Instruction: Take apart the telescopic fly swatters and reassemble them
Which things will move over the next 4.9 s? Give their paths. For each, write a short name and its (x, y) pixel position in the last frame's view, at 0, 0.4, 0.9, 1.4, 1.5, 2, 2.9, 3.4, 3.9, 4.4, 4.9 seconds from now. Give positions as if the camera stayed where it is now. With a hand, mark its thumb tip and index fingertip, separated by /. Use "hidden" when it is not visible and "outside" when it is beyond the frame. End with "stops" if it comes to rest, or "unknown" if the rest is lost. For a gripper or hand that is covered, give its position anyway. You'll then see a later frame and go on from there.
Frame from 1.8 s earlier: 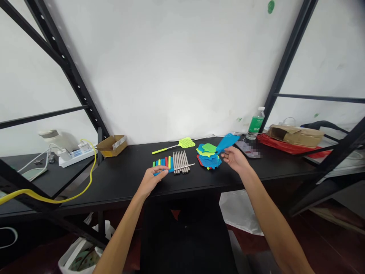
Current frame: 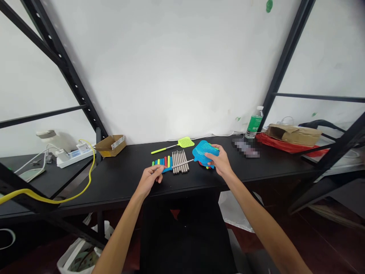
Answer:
left hand: (165, 167)/(167, 170) (165, 166)/(167, 169) (163, 166)/(166, 168) (164, 166)/(167, 169) (164, 166)/(167, 170) (166, 168)/(167, 169) (167, 170)/(168, 169) (166, 168)/(164, 177) (164, 166)/(166, 177) (163, 168)/(164, 170) (159, 166)/(159, 163)
right hand: (205, 154)/(212, 147) (206, 153)/(214, 147) (206, 153)/(213, 149) (204, 154)/(211, 152) (205, 154)/(211, 152) (205, 154)/(211, 152) (210, 151)/(212, 145) (211, 151)/(211, 144) (210, 151)/(210, 145) (209, 151)/(208, 154) (209, 151)/(208, 152)

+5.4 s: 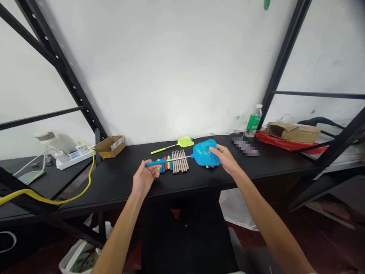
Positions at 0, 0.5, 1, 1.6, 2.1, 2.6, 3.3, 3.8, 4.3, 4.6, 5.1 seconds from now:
blue fly swatter head: (205, 153) (208, 153) (209, 153) (208, 154) (210, 154) (207, 154) (181, 136) (191, 143) stops
metal swatter rod with blue grip: (168, 160) (170, 160) (172, 160) (174, 162) (175, 162) (174, 161) (159, 146) (169, 151) stops
left hand: (145, 161)/(152, 162) (146, 161)/(153, 163) (151, 162)/(155, 167) (152, 161)/(154, 173) (156, 162)/(158, 173) (154, 162)/(157, 171) (146, 151)/(148, 155) (158, 154)/(156, 153) (148, 169)/(144, 168) stops
right hand: (210, 147)/(208, 151) (210, 148)/(209, 153) (210, 150)/(210, 155) (209, 151)/(210, 155) (210, 150)/(212, 155) (208, 149)/(209, 157) (199, 166)/(199, 167) (199, 169)/(198, 169) (198, 165)/(195, 166) (191, 170)/(187, 167) (190, 170)/(190, 170)

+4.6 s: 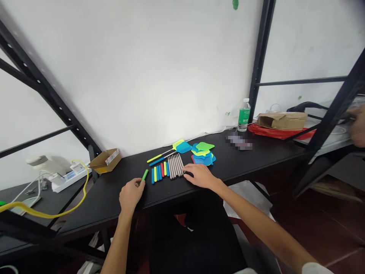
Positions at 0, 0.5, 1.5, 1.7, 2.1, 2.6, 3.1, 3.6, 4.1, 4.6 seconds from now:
green handle grip: (144, 176) (145, 176) (148, 167) (166, 170) (173, 176) (175, 177) (175, 177) (173, 175) (161, 172) (158, 171)
telescopic metal rod: (182, 164) (184, 163) (192, 152) (198, 149) (201, 153) (197, 157) (196, 157) (194, 159) (184, 163) (180, 166)
left hand: (143, 181)/(142, 182) (143, 182)/(142, 182) (152, 175)/(149, 175) (166, 177)/(165, 177) (171, 181)/(172, 180) (172, 182)/(174, 181) (172, 182)/(174, 182) (168, 179)/(170, 178) (154, 171)/(157, 177) (151, 172)/(153, 177)
right hand: (185, 175)/(182, 172) (185, 175)/(185, 175) (194, 155)/(196, 161) (196, 152)/(200, 158) (192, 155)/(189, 160) (189, 159)/(187, 163) (188, 160)/(188, 164) (188, 160)/(190, 160) (193, 157)/(190, 159) (192, 159)/(189, 162)

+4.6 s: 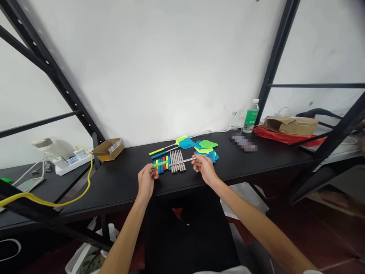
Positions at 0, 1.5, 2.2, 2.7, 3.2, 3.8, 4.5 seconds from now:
green handle grip: (161, 164) (165, 168) (168, 165) (172, 164) (173, 164) (175, 163) (177, 165)
telescopic metal rod: (182, 161) (186, 162) (187, 160) (188, 159) stops
left hand: (154, 163)/(156, 169) (158, 164)/(160, 175) (162, 166)/(164, 171) (166, 168)/(167, 167) (164, 166)/(165, 173) (165, 165)/(166, 174) (169, 170)/(169, 171)

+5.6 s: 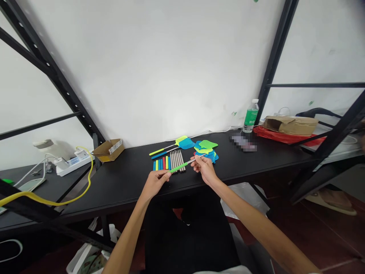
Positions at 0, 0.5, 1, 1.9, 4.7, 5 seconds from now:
green handle grip: (179, 168) (176, 171) (166, 167) stops
telescopic metal rod: (191, 161) (189, 164) (178, 158) stops
green fly swatter head: (208, 145) (208, 145) (205, 144) (207, 150) (202, 155) (202, 155)
left hand: (171, 173)/(171, 179) (173, 173)/(174, 177) (164, 167)/(165, 173) stops
right hand: (195, 155)/(191, 160) (186, 162)/(182, 169) (206, 148)/(204, 147) (208, 153)/(213, 153) unknown

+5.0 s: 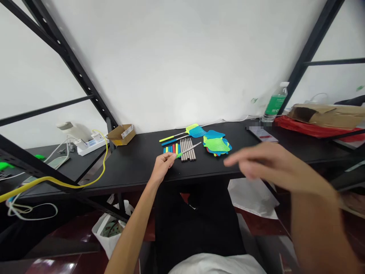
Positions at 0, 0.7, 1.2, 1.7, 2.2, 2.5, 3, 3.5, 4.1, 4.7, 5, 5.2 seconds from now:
green handle grip: (178, 155) (178, 156) (177, 156) (172, 157) (170, 155) (170, 155) (170, 155) (170, 157) (170, 157) (172, 159) stops
green fly swatter head: (217, 145) (217, 146) (230, 138) (219, 134) (214, 140) (213, 141) (213, 141) (213, 143) (212, 144) stops
left hand: (176, 156)/(176, 162) (176, 156)/(176, 162) (176, 156)/(176, 160) (175, 156)/(175, 156) (172, 155)/(172, 154) (172, 154)/(172, 154) (172, 155)/(172, 154) (172, 153)/(173, 156) (173, 154)/(174, 155) (175, 158)/(176, 155) (176, 159)/(177, 157) (177, 160)/(178, 159)

